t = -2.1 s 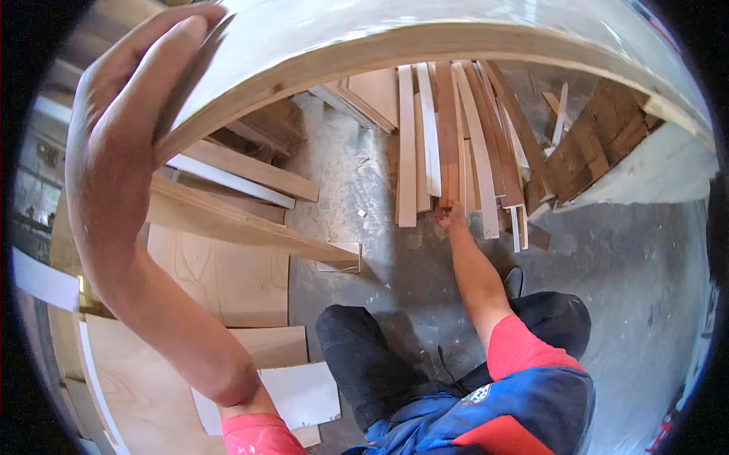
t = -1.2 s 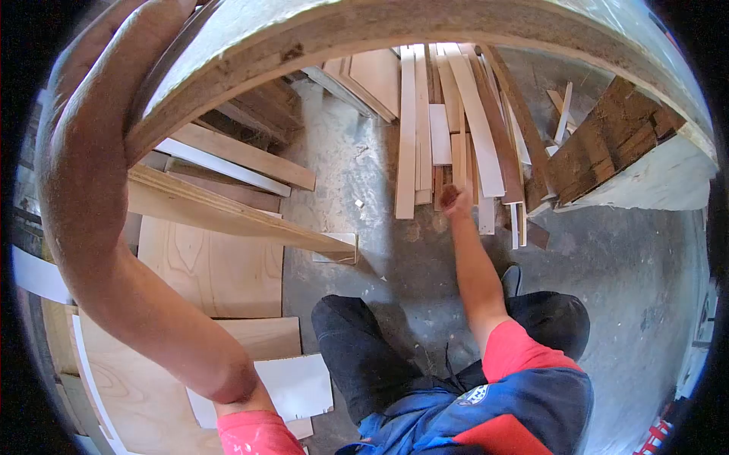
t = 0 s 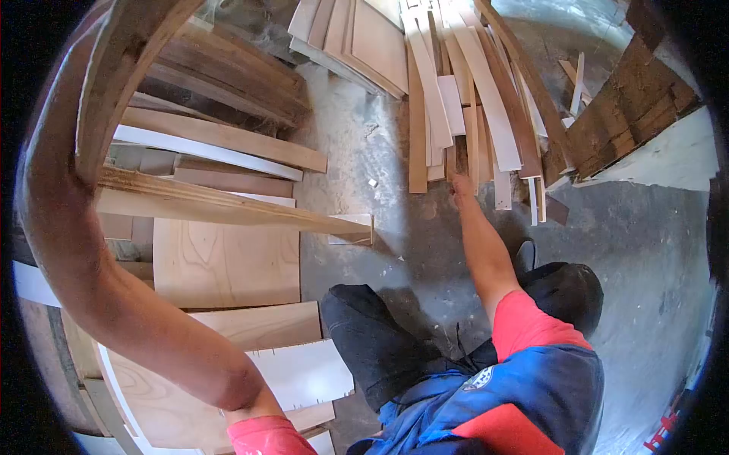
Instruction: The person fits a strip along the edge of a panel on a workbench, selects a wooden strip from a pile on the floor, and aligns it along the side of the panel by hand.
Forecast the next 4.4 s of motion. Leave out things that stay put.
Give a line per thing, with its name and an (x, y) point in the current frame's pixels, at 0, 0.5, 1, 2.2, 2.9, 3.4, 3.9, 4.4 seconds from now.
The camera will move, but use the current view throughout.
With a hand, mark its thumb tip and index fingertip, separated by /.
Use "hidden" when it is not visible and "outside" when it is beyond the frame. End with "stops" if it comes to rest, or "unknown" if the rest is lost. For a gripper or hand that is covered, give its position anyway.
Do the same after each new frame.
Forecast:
narrow tan wooden strip: hidden (473, 118) (479, 117) (475, 112) (454, 100) (453, 98) (456, 106) (452, 102)
pale flat plywood strip: (429, 84) (456, 69) (462, 66) (412, 83) stops
right hand: (452, 166)/(455, 164) (468, 164)/(462, 161) (485, 150)/(472, 151) (473, 166)/(478, 170) (460, 177)/(470, 177) (453, 162)/(461, 167) (466, 155)/(449, 160) (459, 154)/(452, 157)

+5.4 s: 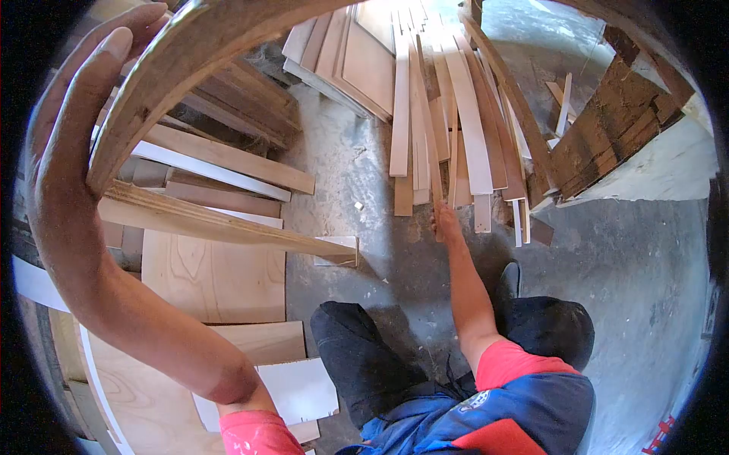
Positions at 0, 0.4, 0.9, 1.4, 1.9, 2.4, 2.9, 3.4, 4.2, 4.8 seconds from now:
left hand: (98, 21)/(150, 28) (121, 13)/(164, 16) (119, 7)/(162, 16) unknown
right hand: (440, 194)/(432, 206) (441, 205)/(433, 208) (440, 209)/(438, 206) (443, 212)/(442, 209) (426, 148)/(428, 143) (408, 251)/(410, 244) (445, 258)/(428, 222) (439, 290)/(419, 224) (417, 297)/(383, 241) (422, 293)/(385, 245)

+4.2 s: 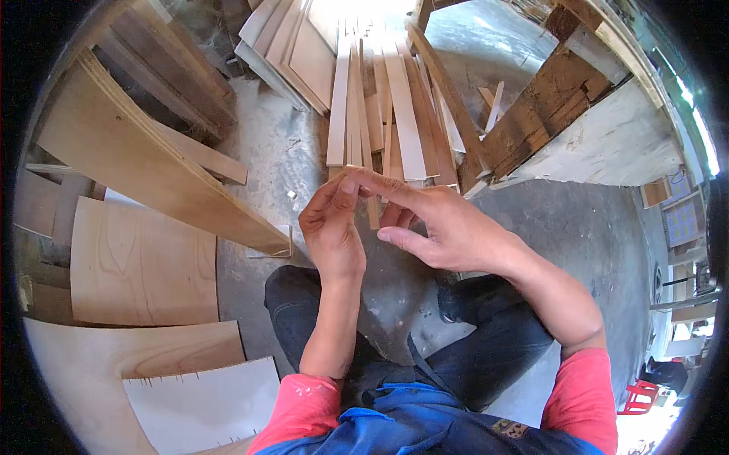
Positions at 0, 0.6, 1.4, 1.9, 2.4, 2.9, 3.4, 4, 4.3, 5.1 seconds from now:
left hand: (348, 181)/(354, 172) (345, 185)/(351, 176) (384, 199)/(385, 170) (372, 193)/(375, 177) (376, 189)/(373, 184) (362, 190)/(359, 185) (354, 181)/(348, 181) (385, 181)/(386, 172) (401, 195)/(404, 173) (376, 185)/(375, 170)
right hand: (388, 232)/(356, 167) (391, 231)/(358, 172) (386, 219)/(386, 199) (384, 227)/(388, 203) (392, 222)/(395, 205) (384, 231)/(388, 209) (373, 251)/(375, 206) (406, 221)/(403, 168) (414, 222)/(397, 170) (403, 242)/(377, 174)

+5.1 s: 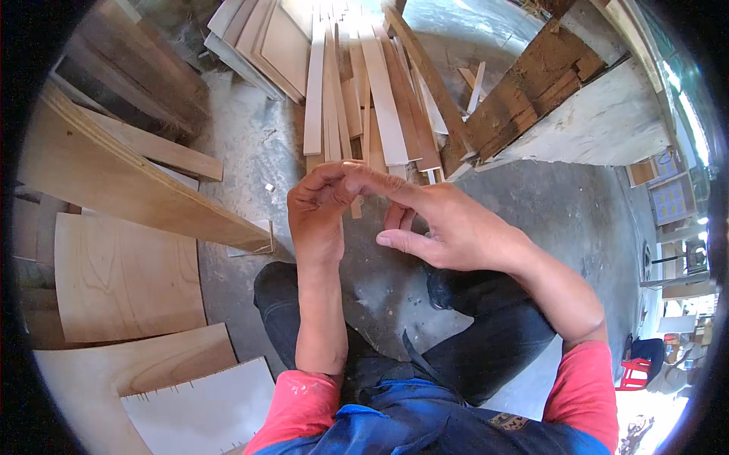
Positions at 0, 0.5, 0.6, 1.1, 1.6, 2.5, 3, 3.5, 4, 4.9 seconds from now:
left hand: (355, 176)/(354, 159) (350, 179)/(352, 170) (351, 179)/(352, 172) (353, 167)/(353, 159) (308, 163)/(307, 142) (362, 179)/(359, 169) (357, 166)/(358, 150) (349, 181)/(351, 166) (344, 204)/(349, 188) (307, 193)/(323, 188)
right hand: (389, 238)/(355, 164) (388, 239)/(351, 168) (388, 239)/(352, 166) (389, 243)/(360, 165) (384, 250)/(361, 208) (393, 242)/(359, 159) (391, 239)/(364, 150) (391, 245)/(360, 163) (395, 269)/(347, 193) (387, 252)/(352, 163)

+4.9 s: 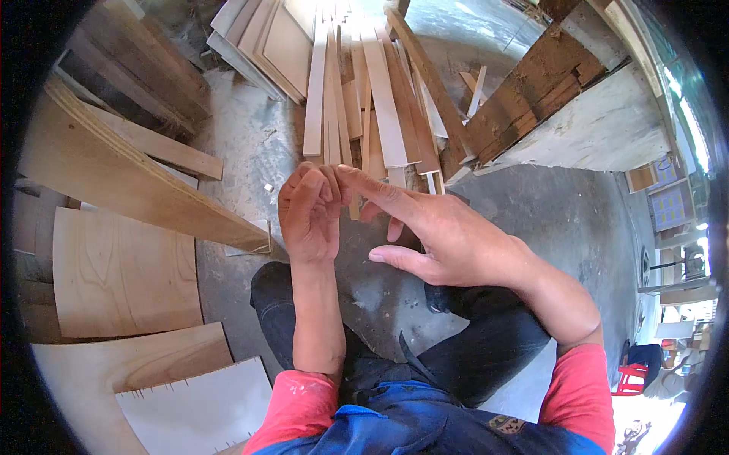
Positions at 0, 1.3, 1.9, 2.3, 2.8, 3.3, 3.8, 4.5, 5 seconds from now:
left hand: (305, 193)/(321, 188) (353, 176)/(357, 160) (358, 183)/(356, 174) (367, 179)/(365, 174) (307, 160)/(321, 160) (286, 155)/(295, 166) (296, 153)/(300, 149) (289, 151)/(299, 153) (292, 157)/(304, 162)
right hand: (384, 253)/(350, 163) (384, 252)/(362, 154) (391, 255)/(362, 161) (397, 255)/(372, 166) (397, 248)/(372, 202) (398, 262)/(398, 252) (396, 268)/(389, 249) (414, 288)/(392, 255) (413, 288)/(393, 256)

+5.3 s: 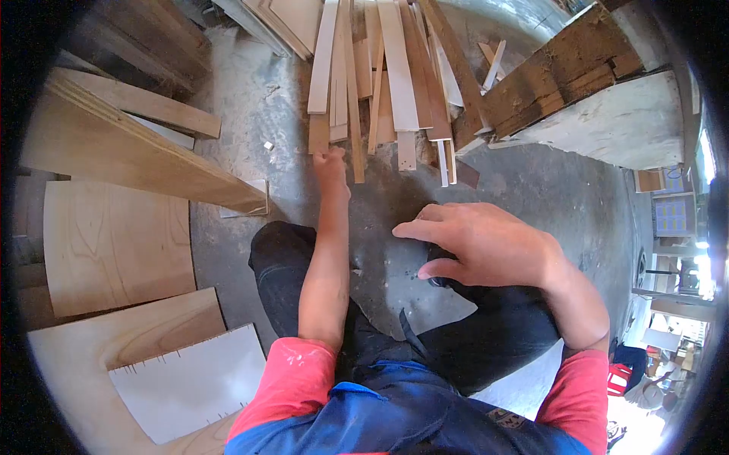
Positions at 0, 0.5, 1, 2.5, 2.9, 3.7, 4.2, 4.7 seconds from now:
narrow tan wooden strip: (352, 84) (357, 78) (354, 79) (318, 48) (317, 53) (303, 49) (262, 34) (260, 48)
left hand: (341, 146)/(331, 141) (369, 167)/(354, 160) (384, 167)/(373, 153) (338, 101)/(371, 85) (353, 110)/(363, 95) (359, 108)/(375, 96) (347, 109)/(362, 97) (346, 109)/(357, 103)

